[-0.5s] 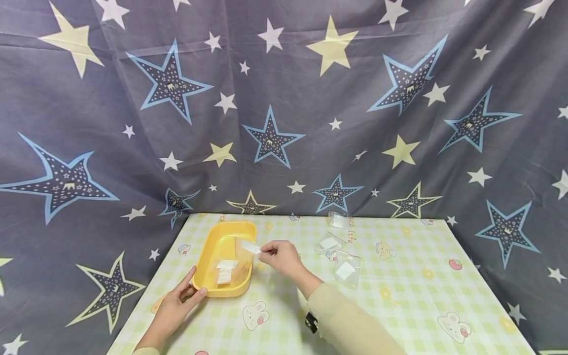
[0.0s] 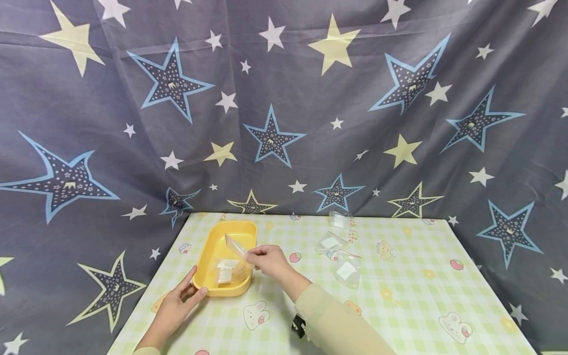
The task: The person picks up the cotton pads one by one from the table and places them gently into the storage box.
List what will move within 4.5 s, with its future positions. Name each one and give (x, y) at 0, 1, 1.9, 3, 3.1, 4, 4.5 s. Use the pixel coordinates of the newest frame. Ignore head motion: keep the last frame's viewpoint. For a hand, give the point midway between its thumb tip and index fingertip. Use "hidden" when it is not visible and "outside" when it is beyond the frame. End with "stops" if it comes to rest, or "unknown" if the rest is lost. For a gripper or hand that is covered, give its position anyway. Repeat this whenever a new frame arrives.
right hand: (239, 254) (239, 255) (319, 265) (344, 278) stops

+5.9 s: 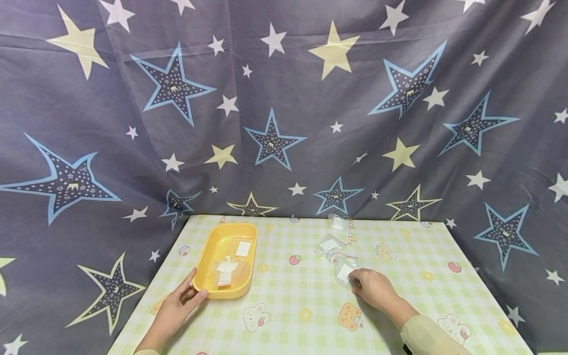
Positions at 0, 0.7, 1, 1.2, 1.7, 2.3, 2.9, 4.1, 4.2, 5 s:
cotton pad in clear bag: (345, 272) (340, 262) (320, 250) (303, 247) (254, 240) (230, 266) stops
right hand: (343, 283) (337, 271) (318, 258) (300, 250) (255, 243) (229, 262) (248, 262) (315, 244) (315, 245) (318, 251)

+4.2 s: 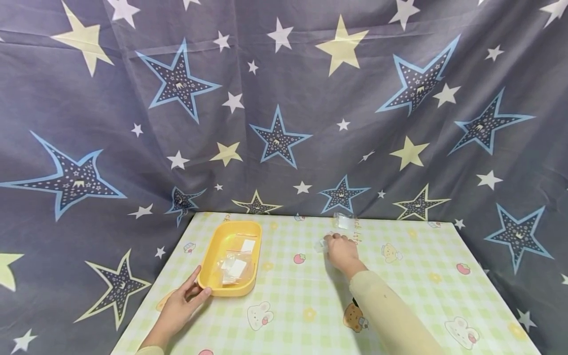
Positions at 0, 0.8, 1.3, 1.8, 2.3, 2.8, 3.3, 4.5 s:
cotton pad in clear bag: (326, 243) (329, 241) (329, 242) (329, 242) (328, 241) (283, 235) (247, 249) (242, 262)
right hand: (320, 244) (323, 251) (324, 253) (323, 253) (320, 247) (277, 237) (245, 251) (310, 237)

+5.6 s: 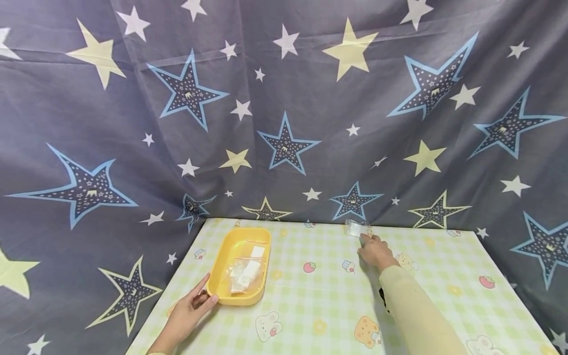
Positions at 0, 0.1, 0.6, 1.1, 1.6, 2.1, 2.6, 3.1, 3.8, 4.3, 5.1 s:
cotton pad in clear bag: (356, 230) (356, 230) (357, 230) (353, 235) (343, 248) (336, 247) (334, 248) (328, 246) (305, 246) (303, 246) (246, 263)
right hand: (353, 240) (353, 241) (354, 243) (353, 246) (352, 253) (327, 245) (331, 250) (323, 247) (301, 247) (298, 247) (246, 265)

